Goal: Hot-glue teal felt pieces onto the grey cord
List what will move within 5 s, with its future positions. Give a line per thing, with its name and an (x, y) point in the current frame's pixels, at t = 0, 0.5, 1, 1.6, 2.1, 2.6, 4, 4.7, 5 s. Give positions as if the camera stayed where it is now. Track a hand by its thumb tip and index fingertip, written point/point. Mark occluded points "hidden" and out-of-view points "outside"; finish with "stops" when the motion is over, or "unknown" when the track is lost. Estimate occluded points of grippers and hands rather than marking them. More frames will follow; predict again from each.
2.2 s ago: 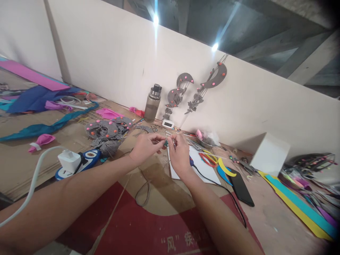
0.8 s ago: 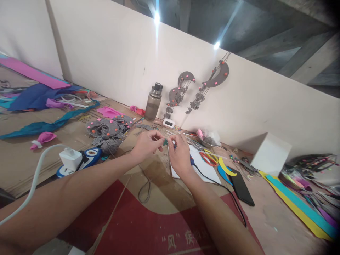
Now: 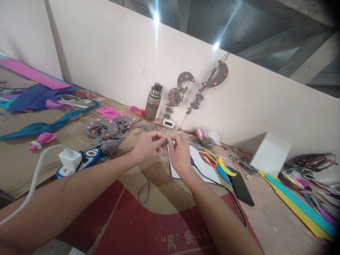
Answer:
left hand: (168, 140)/(167, 140) (167, 139)/(168, 140) (165, 138)/(164, 139) (163, 138)/(163, 140) (164, 139)/(163, 140) (164, 138)/(163, 140) (157, 138)/(157, 142) (163, 144)/(163, 144) (161, 142)/(161, 142)

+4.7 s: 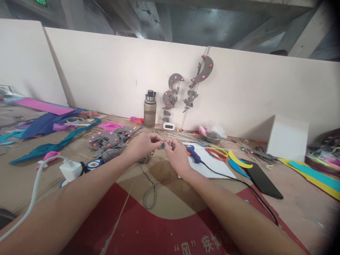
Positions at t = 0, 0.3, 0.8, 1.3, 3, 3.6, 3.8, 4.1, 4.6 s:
teal felt flower piece: (163, 146) (162, 145) (163, 145) (162, 142) (157, 138) stops
blue hot glue gun: (193, 152) (193, 152) (193, 152) (193, 152) (184, 147) (183, 134) (181, 134) (177, 142) (177, 142)
left hand: (162, 144)/(163, 144) (160, 142)/(161, 143) (161, 143)/(162, 143) (160, 139)/(160, 140) (154, 136)/(155, 138) stops
right hand: (166, 143)/(165, 145) (167, 143)/(169, 140) (166, 143)/(167, 145) (167, 145)/(165, 143) (190, 153)/(193, 154) (180, 145)/(184, 140) (180, 145)/(182, 138) (176, 152)/(176, 143) (176, 153)/(177, 143)

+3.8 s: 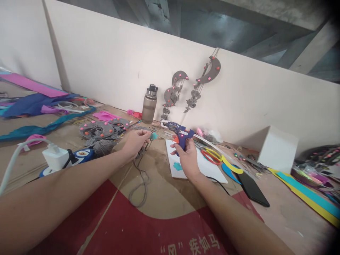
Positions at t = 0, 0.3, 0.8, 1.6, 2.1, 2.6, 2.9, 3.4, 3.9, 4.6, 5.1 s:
teal felt flower piece: (154, 136) (153, 136) (154, 134) (156, 135) (155, 134) (156, 135) (156, 135) (155, 135) (155, 132) (161, 135) (168, 142)
blue hot glue gun: (180, 132) (174, 140) (174, 140) (173, 141) (173, 140) (174, 140) (174, 140) (174, 140) (180, 137) (184, 147) (191, 150)
left hand: (152, 133)/(152, 136) (152, 132)/(150, 135) (153, 132)/(152, 134) (155, 133)/(155, 135) (155, 133)/(155, 135) (155, 133)/(155, 135) (155, 133)/(155, 135) (155, 133)/(155, 136) (153, 131)/(152, 135) (157, 134)/(157, 136) (162, 143)/(164, 143)
right hand: (177, 144)/(180, 136) (173, 151)/(173, 141) (172, 151)/(174, 141) (172, 151)/(174, 142) (172, 152)/(173, 142) (172, 151)/(174, 142) (172, 152)/(174, 142) (172, 152)/(174, 142) (178, 147)/(179, 141) (185, 150)/(191, 153) (164, 149)/(172, 146)

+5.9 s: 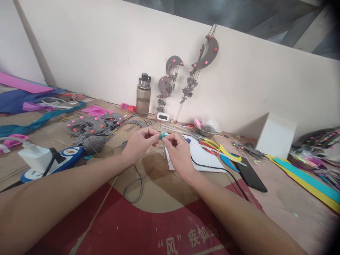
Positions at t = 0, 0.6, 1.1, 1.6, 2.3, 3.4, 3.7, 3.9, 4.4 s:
teal felt flower piece: (163, 135) (162, 140) stops
left hand: (161, 135)/(160, 137) (161, 139)/(161, 139) (161, 140)/(161, 141) (157, 132)/(158, 136) (158, 134)/(158, 136) (158, 135)/(156, 140) (162, 137)/(165, 139) stops
right hand: (166, 140)/(165, 142) (166, 139)/(166, 144) (166, 140)/(167, 135) (168, 138)/(167, 140) (167, 139)/(167, 141) (166, 142)/(165, 144) (167, 141)/(166, 143) (167, 141)/(166, 143) (166, 143)/(167, 140)

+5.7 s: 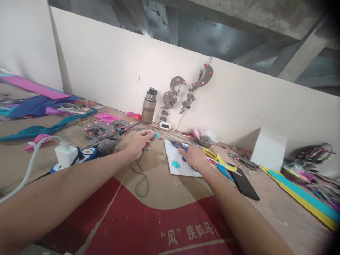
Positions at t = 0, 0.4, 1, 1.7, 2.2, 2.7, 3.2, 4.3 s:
blue hot glue gun: (181, 147) (181, 144) (176, 135) (172, 140) stops
right hand: (181, 149)/(188, 151) (183, 150)/(185, 154) (174, 145)/(176, 137) (170, 149)/(169, 144) (170, 149)/(170, 143) (170, 148)/(171, 140) stops

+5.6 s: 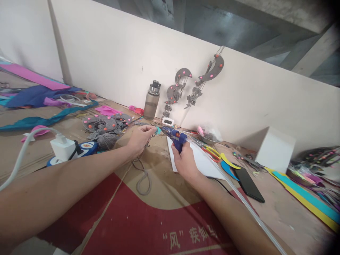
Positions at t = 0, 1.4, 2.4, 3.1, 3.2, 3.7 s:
teal felt flower piece: (159, 131) (169, 140) (170, 143) (169, 144) stops
grey cord: (144, 171) (149, 178) stops
left hand: (157, 129)/(156, 131) (167, 138)/(165, 140) (168, 142)/(167, 144) stops

